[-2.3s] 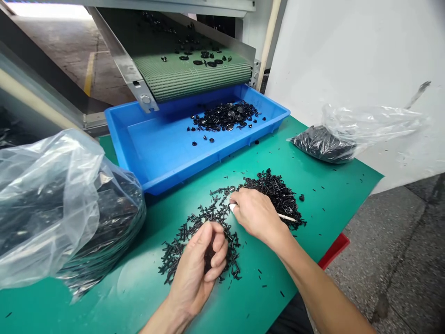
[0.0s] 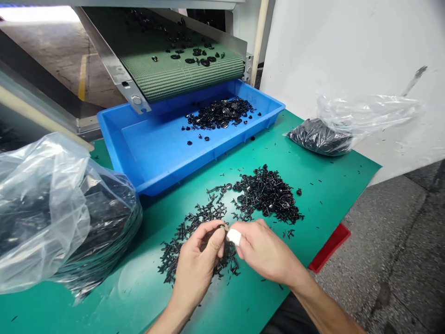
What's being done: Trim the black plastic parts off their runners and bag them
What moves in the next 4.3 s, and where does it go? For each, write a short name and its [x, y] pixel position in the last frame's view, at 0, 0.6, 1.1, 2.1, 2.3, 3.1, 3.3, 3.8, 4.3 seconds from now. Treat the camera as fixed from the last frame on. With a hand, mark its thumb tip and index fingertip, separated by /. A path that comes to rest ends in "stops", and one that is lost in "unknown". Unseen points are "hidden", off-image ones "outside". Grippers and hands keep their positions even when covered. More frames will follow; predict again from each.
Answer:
white-handled trimming knife: [271, 250] [264, 198] [267, 215] [274, 264] [276, 262] [270, 248] [269, 245] [266, 239] [286, 248]
handful of black plastic parts: [209, 243] [205, 248] [216, 257] [215, 250] [215, 248] [212, 247] [211, 245] [170, 263] hidden
left hand: [225, 229]/[224, 227] [207, 220]/[216, 230] [226, 228]/[227, 238] [225, 232]/[231, 230] [227, 233]/[231, 227] [226, 234]/[226, 228] [226, 229]/[227, 224] [185, 233]/[193, 226] unknown
right hand: [244, 230]/[241, 243] [233, 194]/[227, 199] [240, 236]/[228, 242] [251, 251]/[236, 241] [251, 250]/[237, 236] [243, 244]/[235, 256] [252, 235]/[248, 249] [237, 223]/[227, 220] [252, 228]/[242, 226]

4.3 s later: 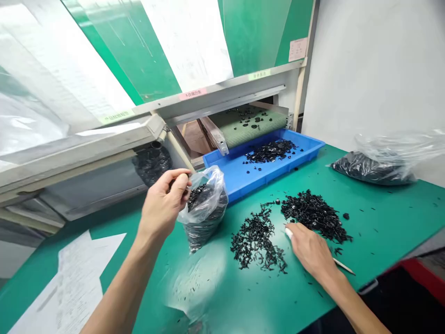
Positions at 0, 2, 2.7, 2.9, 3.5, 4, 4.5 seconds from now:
white-handled trimming knife: [328, 257] [312, 251] [321, 253] [323, 254] [332, 256] hidden hidden
pile of thin black runner scraps: [256, 238] [256, 238] [237, 225] stops
left hand: [190, 177]/[194, 175] [262, 242]/[259, 235] [273, 225]/[273, 222] [295, 236]/[290, 235] [294, 236]/[291, 231] [293, 237]/[293, 237] [277, 224]/[281, 224]
right hand: [296, 233]/[287, 232] [284, 234]/[277, 225] [361, 242]/[340, 223] [349, 245]/[329, 227] [311, 244]/[300, 239] [307, 253]/[304, 261] [298, 225]/[288, 223]

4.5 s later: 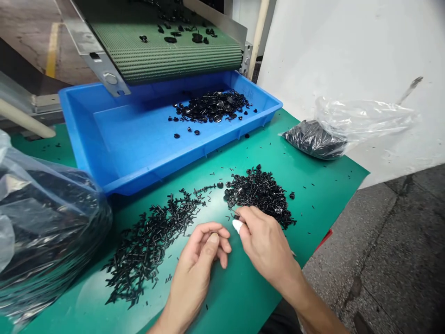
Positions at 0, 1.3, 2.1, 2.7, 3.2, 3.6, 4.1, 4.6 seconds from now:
white-handled trimming knife: hidden hidden [252, 233] [265, 249] [275, 263] [275, 260] [280, 262] [271, 255]
small black plastic part: [236, 217] [225, 239] hidden hidden hidden hidden hidden hidden
small black plastic part: [220, 185] [220, 185] [219, 223] [221, 226] [222, 235] [221, 233] [220, 233] [225, 234]
left hand: [218, 233]/[224, 230] [228, 242]/[229, 236] [208, 226]/[221, 227] [217, 230]/[222, 224] [219, 237]/[224, 236] [220, 236]/[224, 227] [220, 232]/[223, 227] [226, 236]/[227, 233]
right hand: [246, 224]/[234, 221] [242, 248]/[236, 261] [231, 223]/[219, 230] [256, 251]/[231, 236] [251, 257]/[232, 246] [253, 253]/[234, 247] [261, 255]/[239, 243] [245, 243]/[231, 244]

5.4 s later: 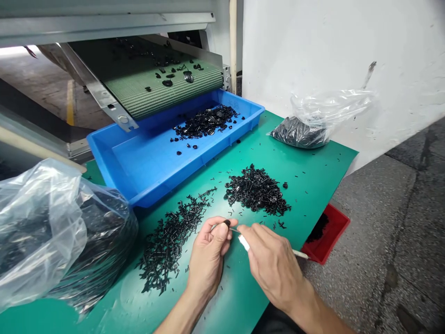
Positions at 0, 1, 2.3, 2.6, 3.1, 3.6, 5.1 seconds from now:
white-handled trimming knife: [271, 243] [267, 243] [284, 231] [271, 234] [278, 244] [270, 249] [272, 237]
small black plastic part: hidden hidden [250, 226] [238, 229] stops
left hand: [227, 223]/[227, 222] [227, 225]/[225, 223] [241, 230]/[244, 222] [236, 228]/[237, 228] [237, 227]/[236, 226] [239, 233]/[234, 230] [239, 225]/[244, 227]
right hand: [252, 239]/[238, 236] [240, 232]/[231, 227] [256, 229]/[251, 228] [259, 231]/[241, 226] [268, 242]/[246, 235] [261, 243]/[243, 235] [256, 231]/[232, 226]

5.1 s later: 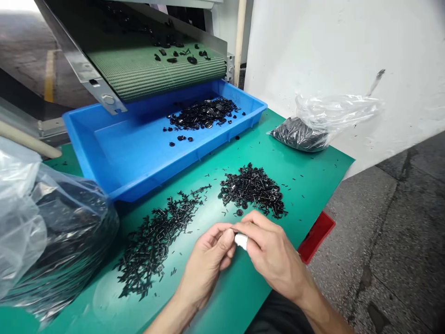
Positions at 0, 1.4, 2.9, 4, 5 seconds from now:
white-handled trimming knife: [268, 244] hidden [274, 254] hidden [274, 251]
small black plastic part: [239, 212] [239, 212] [230, 231] hidden hidden
left hand: [233, 228]/[238, 230] [228, 229]/[228, 226] [228, 228]/[237, 229] [223, 226]/[228, 231] [230, 228]/[235, 226]
right hand: [251, 236]/[226, 229] [258, 226]/[246, 229] [254, 245]/[240, 244] [263, 221]/[251, 220] [257, 243]/[237, 230]

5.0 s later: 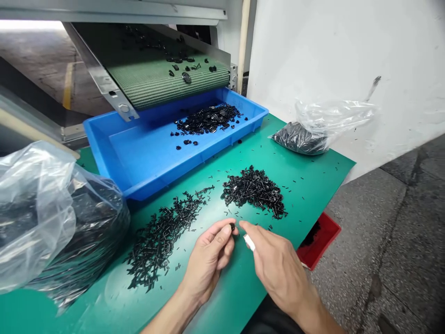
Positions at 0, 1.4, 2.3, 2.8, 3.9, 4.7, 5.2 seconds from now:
white-handled trimming knife: [273, 249] [270, 253] [268, 232] [272, 243] [264, 248] [269, 232] [256, 227]
small black plastic part: hidden hidden [237, 219] [231, 225] [230, 228] hidden hidden
left hand: [232, 225]/[237, 224] [235, 234]/[238, 231] [228, 222]/[230, 219] [230, 225]/[232, 217] [231, 230]/[231, 226] [187, 204]/[193, 209] [173, 200]/[182, 204]
right hand: [257, 240]/[238, 228] [248, 241]/[237, 242] [248, 223]/[243, 231] [255, 229]/[239, 226] [249, 238]/[243, 250] [248, 221]/[236, 218] [239, 218]/[226, 216]

